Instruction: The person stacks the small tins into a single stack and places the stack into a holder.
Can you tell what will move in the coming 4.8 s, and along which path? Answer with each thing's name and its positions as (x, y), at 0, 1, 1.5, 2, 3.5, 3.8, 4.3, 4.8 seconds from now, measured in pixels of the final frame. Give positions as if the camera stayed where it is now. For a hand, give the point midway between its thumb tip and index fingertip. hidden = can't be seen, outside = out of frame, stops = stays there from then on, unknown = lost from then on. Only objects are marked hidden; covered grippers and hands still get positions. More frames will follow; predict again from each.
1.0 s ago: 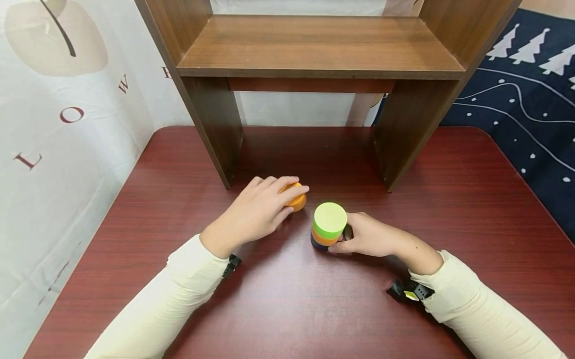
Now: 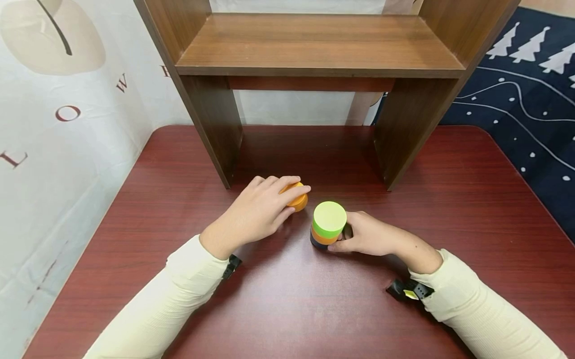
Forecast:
orange round tin: (297, 197) (298, 197) (299, 197) (299, 194) (299, 186) (301, 186) (313, 193) (332, 201)

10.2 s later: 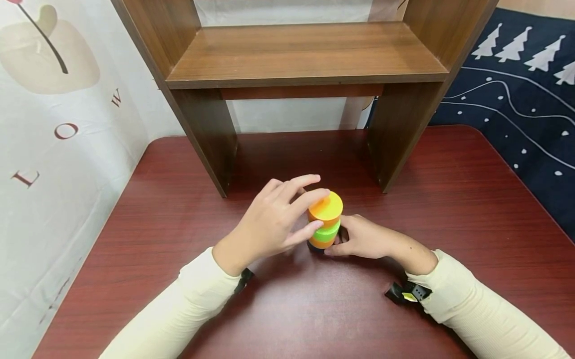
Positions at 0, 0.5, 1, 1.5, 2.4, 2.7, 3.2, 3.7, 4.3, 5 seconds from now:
left hand: (317, 208) (318, 212) (319, 214) (318, 214) (303, 197) (308, 205) (312, 213) (313, 215) (315, 220) (317, 219)

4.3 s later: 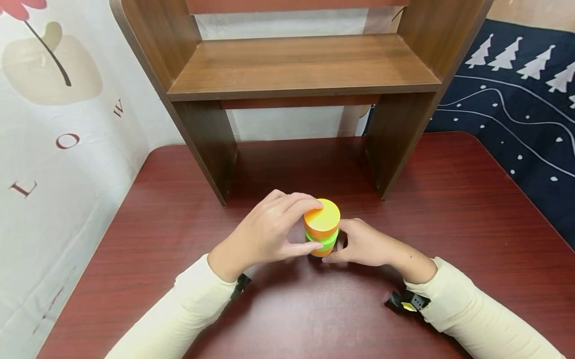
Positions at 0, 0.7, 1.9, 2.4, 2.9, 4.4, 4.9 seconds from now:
orange round tin: (322, 218) (323, 218) (322, 210) (323, 206) (325, 197) (329, 169) (332, 160)
stack of green, orange and blue tins: (323, 245) (323, 245) (322, 238) (323, 236) (324, 228) (329, 211) (331, 204)
left hand: (313, 226) (316, 226) (311, 220) (312, 218) (313, 212) (315, 195) (316, 184)
right hand: (315, 253) (316, 252) (315, 246) (315, 242) (316, 236) (323, 219) (324, 212)

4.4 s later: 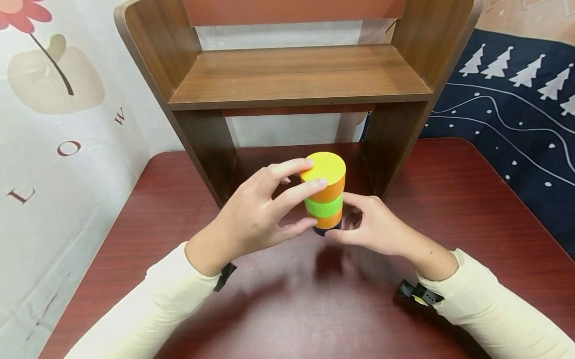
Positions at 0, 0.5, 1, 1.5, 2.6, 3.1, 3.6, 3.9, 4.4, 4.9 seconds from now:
orange round tin: (323, 176) (326, 167) (324, 157) (319, 145) (320, 120) (314, 101) (308, 82) (310, 65) (312, 32) (313, 2)
stack of green, orange and blue tins: (325, 216) (326, 209) (325, 201) (322, 193) (321, 175) (317, 161) (312, 147) (313, 134) (315, 111) (315, 92)
left hand: (311, 201) (311, 190) (310, 184) (306, 175) (302, 151) (298, 133) (291, 112) (292, 94) (294, 64) (294, 37)
right hand: (320, 224) (321, 217) (318, 211) (315, 205) (314, 190) (311, 178) (305, 166) (305, 155) (307, 134) (307, 118)

